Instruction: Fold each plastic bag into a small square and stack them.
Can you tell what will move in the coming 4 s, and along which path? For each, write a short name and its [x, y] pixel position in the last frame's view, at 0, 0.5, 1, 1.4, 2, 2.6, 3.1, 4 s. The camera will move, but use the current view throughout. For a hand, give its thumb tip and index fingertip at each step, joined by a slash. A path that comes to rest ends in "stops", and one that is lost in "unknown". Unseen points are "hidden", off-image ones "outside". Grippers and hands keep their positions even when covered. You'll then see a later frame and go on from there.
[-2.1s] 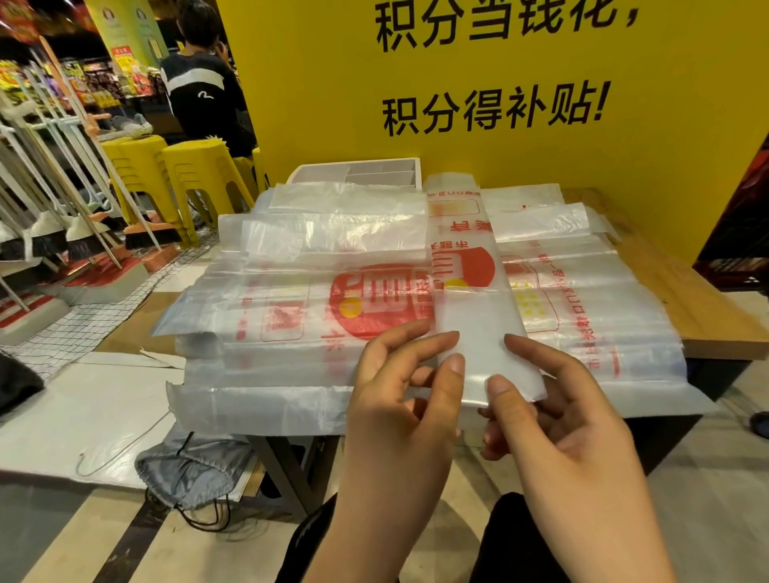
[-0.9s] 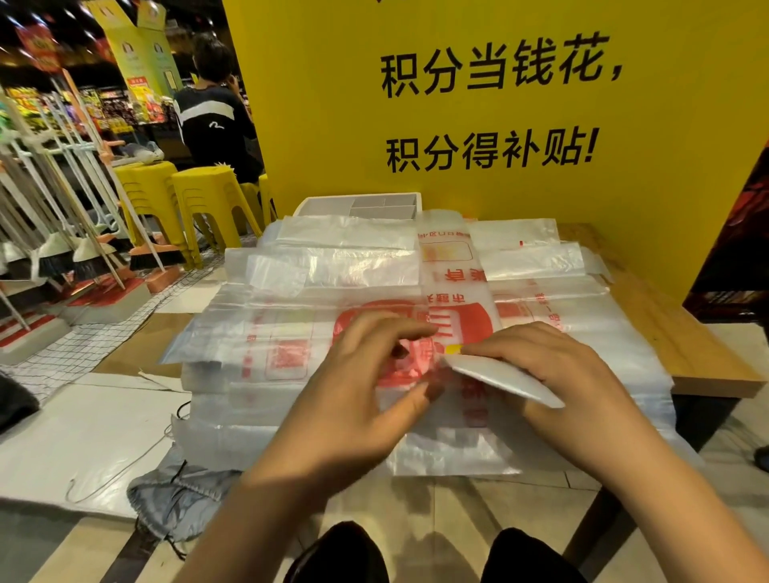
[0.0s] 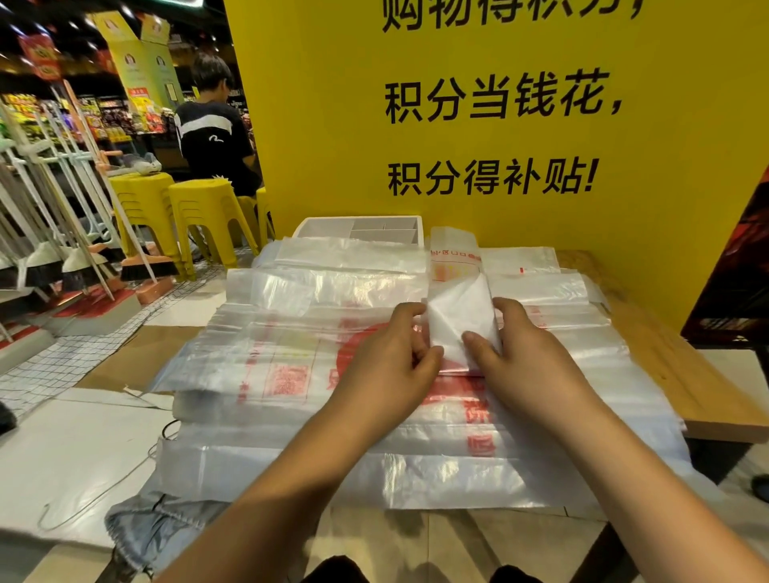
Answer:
translucent plastic bag with red print: [459, 307] [466, 304] [458, 316] [463, 321] [469, 326] [466, 302] [453, 319] [455, 334]
left hand: [441, 346]/[438, 319] [445, 348]/[449, 339] [462, 382]/[457, 334] [463, 395]/[461, 334] [434, 365]/[449, 346] [437, 327]/[436, 317] [434, 337]/[441, 329] [448, 358]/[437, 342]
right hand: [469, 333]/[487, 300] [480, 341]/[488, 339] [472, 375]/[468, 341] [492, 413]/[464, 335] [499, 367]/[476, 352] [475, 330]/[488, 298] [483, 327]/[484, 288] [477, 361]/[458, 312]

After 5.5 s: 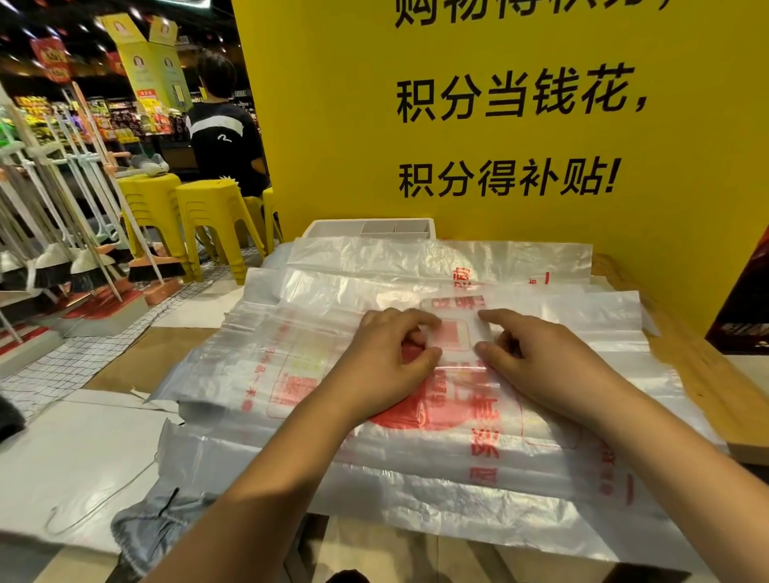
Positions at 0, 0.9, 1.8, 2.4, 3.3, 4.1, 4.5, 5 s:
translucent plastic bag with red print: [454, 332] [459, 363] [456, 355] [458, 339] [498, 242] [467, 244] [465, 233] hidden
translucent plastic bag with red print: [439, 397] [439, 397] [439, 397] [439, 397] [444, 368] [438, 343] [435, 326] [437, 369]
left hand: [438, 348]/[439, 318] [457, 390]/[460, 333] [436, 366]/[448, 335] [424, 334]/[427, 307] [445, 356]/[447, 336] [455, 390]/[446, 373] [458, 351]/[455, 310] [456, 350]/[436, 347]
right hand: [476, 345]/[476, 310] [485, 399]/[463, 330] [502, 377]/[473, 336] [485, 370]/[477, 318] [533, 233]/[536, 233] [481, 253]/[500, 252] [487, 195]/[494, 199] [466, 541]/[460, 433]

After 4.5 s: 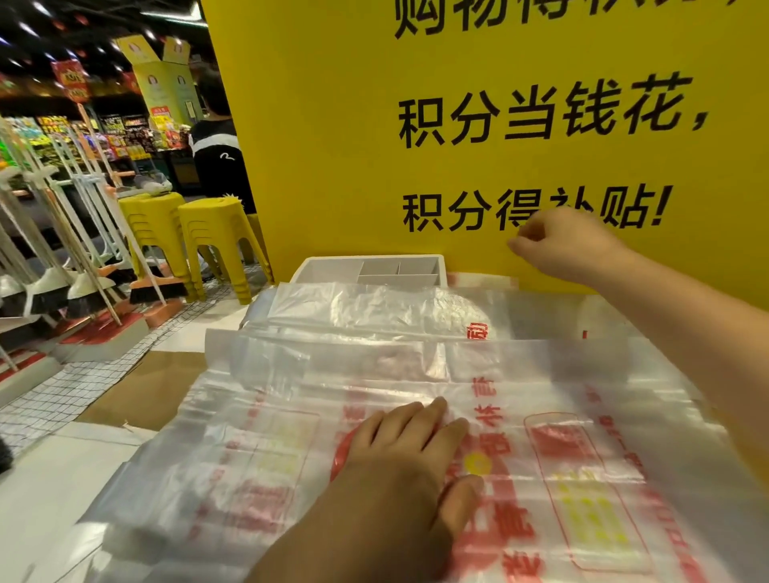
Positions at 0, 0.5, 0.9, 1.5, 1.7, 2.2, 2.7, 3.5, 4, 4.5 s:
translucent plastic bag with red print: [451, 463] [456, 563] outside [449, 568] [458, 551] outside outside outside [429, 539] outside
left hand: [481, 470]/[475, 398] [480, 475]/[451, 455] outside/[375, 548] outside/[419, 509] [341, 582]/[408, 490] [312, 577]/[349, 517] [201, 499]/[225, 475] outside/[411, 510] outside/[396, 504] [326, 535]/[367, 499]
right hand: [511, 238]/[518, 240] outside outside/[518, 554] outside/[533, 523] outside/[510, 510] outside/[505, 568] [529, 546]/[529, 533] [548, 534]/[545, 521] [708, 517]/[691, 489] outside/[508, 534]

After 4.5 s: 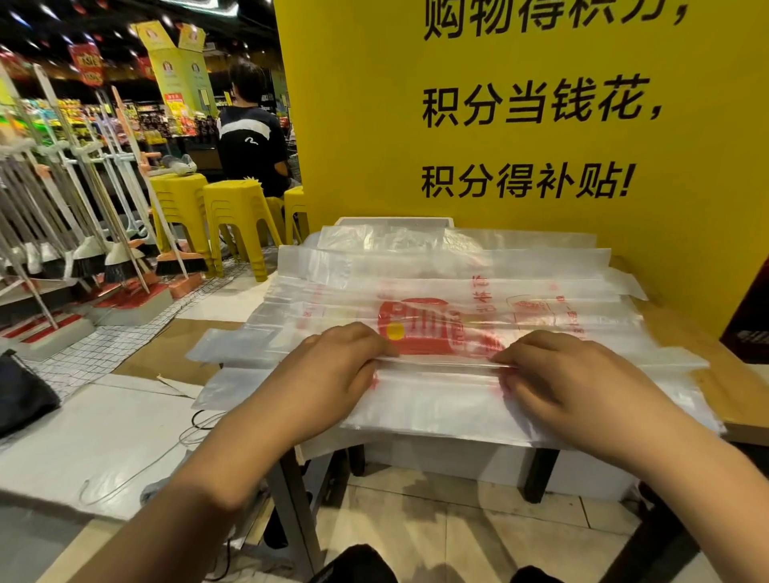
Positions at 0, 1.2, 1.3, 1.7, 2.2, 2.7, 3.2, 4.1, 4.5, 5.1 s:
left hand: [375, 362]/[400, 346] [407, 354]/[416, 326] [398, 359]/[404, 326] [373, 355]/[379, 323] [378, 349]/[399, 326] [382, 311]/[374, 328] [373, 310]/[369, 294] [415, 353]/[423, 322] [388, 344]/[384, 313] [395, 339]/[389, 336]
right hand: [508, 377]/[491, 362] [451, 353]/[436, 330] [456, 361]/[440, 331] [559, 360]/[554, 328] [520, 353]/[513, 313] [501, 329]/[515, 346] [484, 339]/[468, 318] [492, 344]/[478, 317] [542, 354]/[537, 319] [498, 344]/[495, 339]

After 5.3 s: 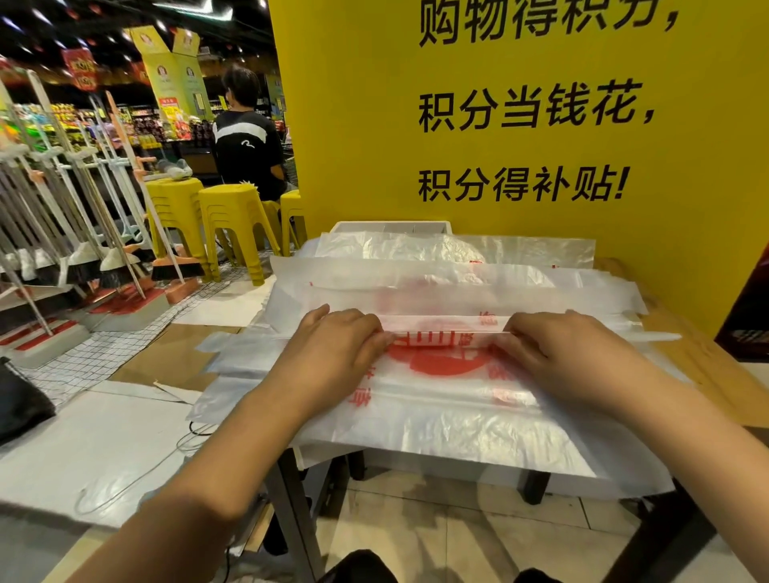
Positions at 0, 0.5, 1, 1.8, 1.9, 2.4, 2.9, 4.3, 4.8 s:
translucent plastic bag with red print: [445, 322] [436, 307] [434, 323] [444, 323] [451, 325] [448, 324] [437, 319] [462, 322] [456, 321]
left hand: [390, 326]/[379, 344] [387, 312]/[385, 297] [377, 322]/[386, 312] [383, 339]/[385, 312] [384, 341]/[382, 310] [397, 339]/[394, 320] [390, 312]/[388, 323] [411, 339]/[417, 312] [415, 333]/[420, 313]
right hand: [495, 332]/[509, 346] [488, 310]/[482, 302] [492, 327]/[476, 322] [525, 342]/[518, 315] [547, 340]/[544, 314] [500, 348]/[495, 286] [483, 324]/[487, 333] [558, 335]/[555, 310] [522, 342]/[527, 315]

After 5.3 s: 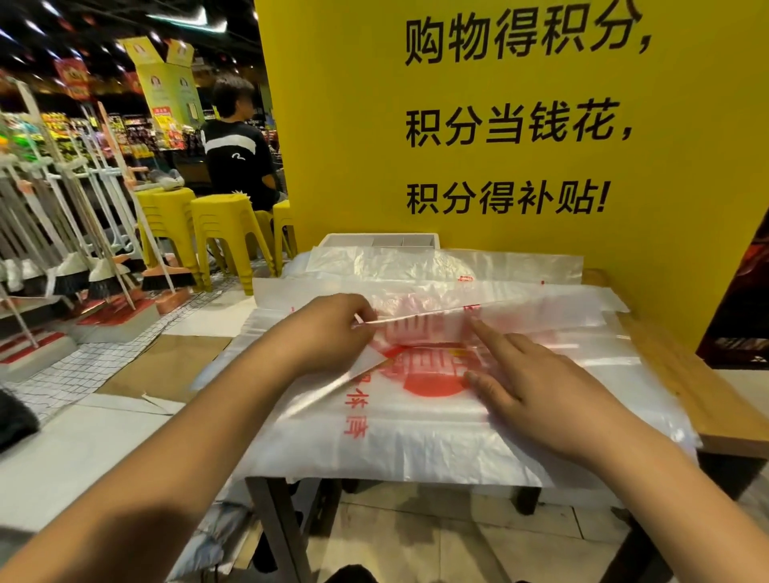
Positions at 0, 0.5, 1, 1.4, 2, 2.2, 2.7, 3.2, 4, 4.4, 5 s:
translucent plastic bag with red print: [415, 327] [402, 376] [438, 426] [433, 426] [423, 407] [421, 404] [422, 402] stops
left hand: [377, 320]/[378, 323] [388, 385]/[402, 377] [425, 386]/[428, 354] [429, 567]/[451, 518] [440, 523]/[430, 535] [438, 521]/[437, 512] [424, 507]/[426, 459] [396, 478]/[426, 465] [404, 514]/[396, 444] [415, 508]/[419, 479] [415, 474]/[418, 427]
right hand: [467, 370]/[470, 311] [450, 372]/[431, 322] [471, 553]/[437, 515] [461, 540]/[433, 492] [453, 487]/[441, 522] [445, 505]/[442, 511] [444, 516]/[446, 468] [442, 521]/[445, 489] [445, 512]/[450, 495] [442, 474]/[463, 445] [442, 494]/[461, 438]

